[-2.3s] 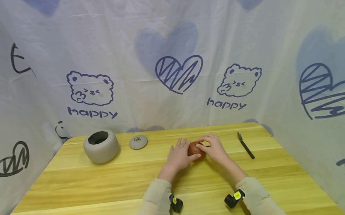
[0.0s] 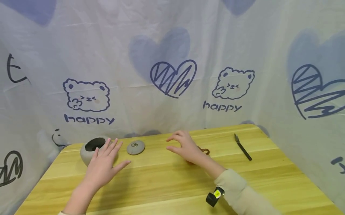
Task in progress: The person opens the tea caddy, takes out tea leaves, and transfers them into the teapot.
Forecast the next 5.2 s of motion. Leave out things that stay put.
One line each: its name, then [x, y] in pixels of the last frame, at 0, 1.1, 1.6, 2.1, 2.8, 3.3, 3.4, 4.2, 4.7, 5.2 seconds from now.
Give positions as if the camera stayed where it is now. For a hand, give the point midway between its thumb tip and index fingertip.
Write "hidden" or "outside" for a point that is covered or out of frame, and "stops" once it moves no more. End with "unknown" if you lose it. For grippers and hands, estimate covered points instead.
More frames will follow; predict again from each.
gray tea caddy lid: [136, 148] [136, 148] [135, 148] [136, 148] [136, 148] [135, 146] [135, 145] [125, 139] [115, 135] [103, 138]
left hand: [128, 149] [95, 142] stops
right hand: [165, 143] [138, 143] [135, 143] [133, 144] [134, 145] [133, 143] [132, 143] [124, 137] [114, 134] [102, 136]

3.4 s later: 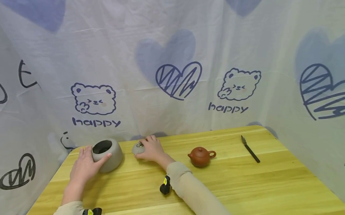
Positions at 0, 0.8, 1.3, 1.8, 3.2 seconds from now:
gray tea caddy lid: [141, 148] [131, 141] [121, 138] [110, 140] [101, 147]
right hand: [138, 145] [130, 139] [121, 136] [109, 138] [99, 144]

